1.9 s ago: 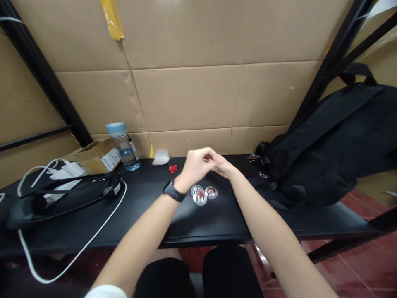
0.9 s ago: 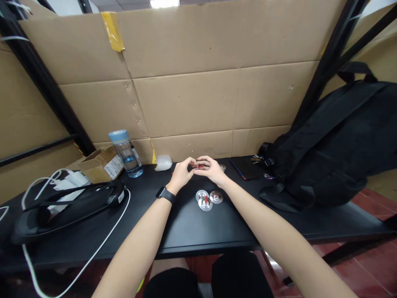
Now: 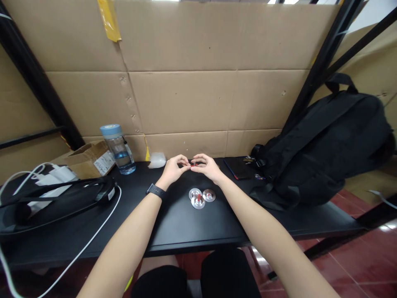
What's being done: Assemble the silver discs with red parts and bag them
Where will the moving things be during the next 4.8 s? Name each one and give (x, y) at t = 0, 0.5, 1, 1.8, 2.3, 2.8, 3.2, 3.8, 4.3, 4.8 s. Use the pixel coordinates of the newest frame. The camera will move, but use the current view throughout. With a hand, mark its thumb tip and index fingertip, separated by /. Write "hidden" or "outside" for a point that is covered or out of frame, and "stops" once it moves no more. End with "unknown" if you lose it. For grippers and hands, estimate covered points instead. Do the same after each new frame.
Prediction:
silver disc: (194, 163) (198, 163) (211, 165) (213, 166) hidden hidden hidden hidden hidden hidden
silver disc: (198, 201) (198, 201) (198, 201) (198, 201) (198, 200) (197, 190) (190, 173) (192, 170) stops
small red part: (192, 165) (186, 163) (170, 169) (174, 170) hidden hidden hidden hidden hidden hidden
small red part: (199, 198) (199, 198) (199, 198) (199, 198) (198, 196) (195, 188) hidden hidden hidden (191, 168)
left hand: (191, 167)/(188, 164) (185, 164)/(181, 161) (171, 170)/(169, 166) (180, 177)/(181, 175) (201, 196)/(200, 197) (197, 186)/(196, 188) (189, 170)/(189, 171) (188, 165)/(189, 165) (192, 169)/(191, 169) (190, 169)/(190, 169)
right hand: (192, 170)/(195, 159) (194, 169)/(196, 159) (208, 169)/(211, 165) (211, 170)/(211, 166) (209, 168)/(208, 165) (199, 172)/(197, 171) (195, 179)/(189, 173) (192, 170)/(193, 176) (192, 167)/(192, 174) (196, 168)/(195, 174)

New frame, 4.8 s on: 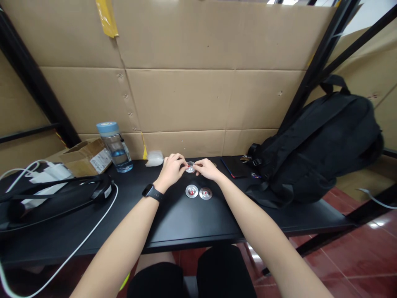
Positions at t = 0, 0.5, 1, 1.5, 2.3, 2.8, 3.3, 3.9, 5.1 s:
silver disc: (190, 167) (191, 167) (208, 158) (211, 165) (211, 165) hidden hidden hidden hidden
silver disc: (192, 191) (192, 191) (192, 191) (192, 191) (192, 191) (193, 191) (186, 177) (190, 171) (194, 178)
small red part: (188, 166) (188, 168) (183, 166) (170, 168) (169, 169) hidden hidden hidden hidden
small red part: (192, 192) (192, 192) (192, 192) (192, 192) (192, 192) (193, 191) hidden hidden (193, 178)
left hand: (187, 167)/(187, 168) (188, 170)/(188, 171) (182, 167)/(182, 168) (170, 168)/(169, 168) (169, 171)/(169, 169) (193, 193)/(194, 190) (186, 176)/(185, 179) (187, 167)/(185, 173) (189, 177)/(195, 178)
right hand: (193, 167)/(192, 172) (194, 167)/(193, 171) (211, 158)/(209, 157) (212, 169)/(211, 168) (210, 167)/(209, 162) (210, 167)/(209, 162) (199, 169)/(197, 165) (185, 177)/(186, 172) (198, 177)/(196, 179)

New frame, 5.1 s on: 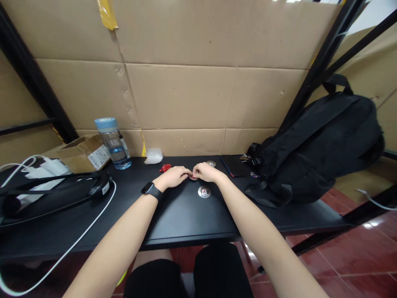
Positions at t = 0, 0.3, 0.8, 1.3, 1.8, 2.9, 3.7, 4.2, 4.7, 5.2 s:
silver disc: (193, 176) (192, 177) (194, 176) (194, 175) (193, 179) (193, 175) (206, 158) (214, 157) (210, 163) hidden
small red part: (192, 176) (192, 178) (194, 177) (194, 175) (192, 163) (169, 169) hidden hidden hidden hidden
left hand: (188, 175)/(194, 176) (188, 177)/(195, 179) (193, 178)/(193, 183) (192, 180)/(194, 183) (188, 167)/(193, 164) (167, 169)/(169, 169) (162, 168)/(162, 169) (166, 160)/(166, 160) (198, 182)/(201, 181) (206, 191)/(206, 192)
right hand: (197, 175)/(195, 178) (196, 178)/(192, 177) (197, 175)/(190, 168) (198, 169)/(191, 165) (192, 161)/(194, 158) (194, 183)/(189, 174) (203, 165)/(201, 156) (210, 157)/(215, 157) (210, 167)/(213, 165) (207, 169)/(208, 161)

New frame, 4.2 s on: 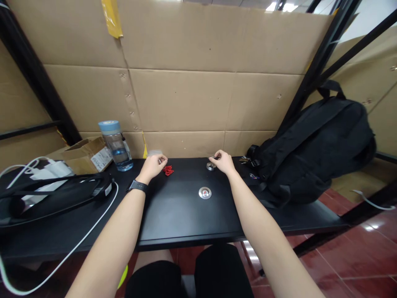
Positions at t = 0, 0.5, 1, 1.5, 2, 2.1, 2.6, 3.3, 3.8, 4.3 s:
silver disc: (205, 193) (205, 193) (206, 191) (190, 170) (187, 165) (187, 163) (191, 160) (209, 165) (210, 165) hidden
small red part: hidden hidden hidden hidden (185, 165) (185, 164) (187, 174) (170, 165) (170, 168) hidden
left hand: (167, 161)/(167, 162) (199, 183)/(201, 182) (206, 192)/(206, 193) (190, 168)/(191, 169) (180, 167)/(186, 157) (184, 169)/(185, 159) (180, 175)/(191, 175) (169, 163)/(170, 164) (171, 165)/(171, 166) (182, 165)/(183, 167)
right hand: (210, 159)/(215, 159) (210, 168)/(213, 166) (208, 171)/(208, 163) (193, 176)/(191, 166) (188, 173)/(190, 162) (189, 170)/(190, 160) (190, 166)/(191, 157) (210, 168)/(209, 165) (208, 170)/(211, 163) (209, 166)/(213, 157)

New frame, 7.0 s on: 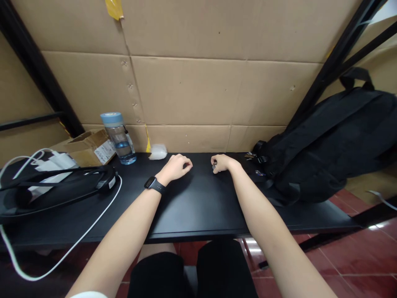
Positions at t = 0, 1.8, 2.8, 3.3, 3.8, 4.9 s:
stack of silver discs: (215, 166) (196, 163) (158, 154) (147, 158) (168, 159) (200, 166)
left hand: (190, 167)/(191, 168) (190, 154)/(199, 159) (155, 147)/(154, 149) (145, 151)/(142, 153) (169, 152)/(166, 153) (196, 159)/(201, 161)

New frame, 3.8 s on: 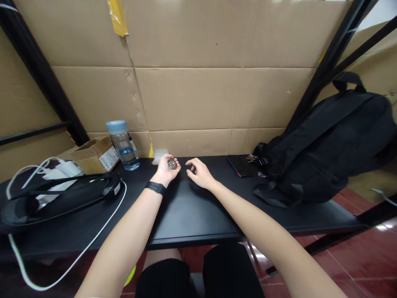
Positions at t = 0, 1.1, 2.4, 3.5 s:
stack of silver discs: (172, 164) (203, 170) (216, 160) (220, 166)
small clear plastic bag: (159, 156) (159, 156) (162, 155) (183, 152)
left hand: (172, 157)/(170, 158) (200, 163)/(204, 165) (158, 159)/(163, 148) (179, 152)/(181, 154)
right hand: (188, 172)/(185, 167) (204, 175)/(197, 169) (214, 166)/(211, 160) (188, 174)/(196, 145)

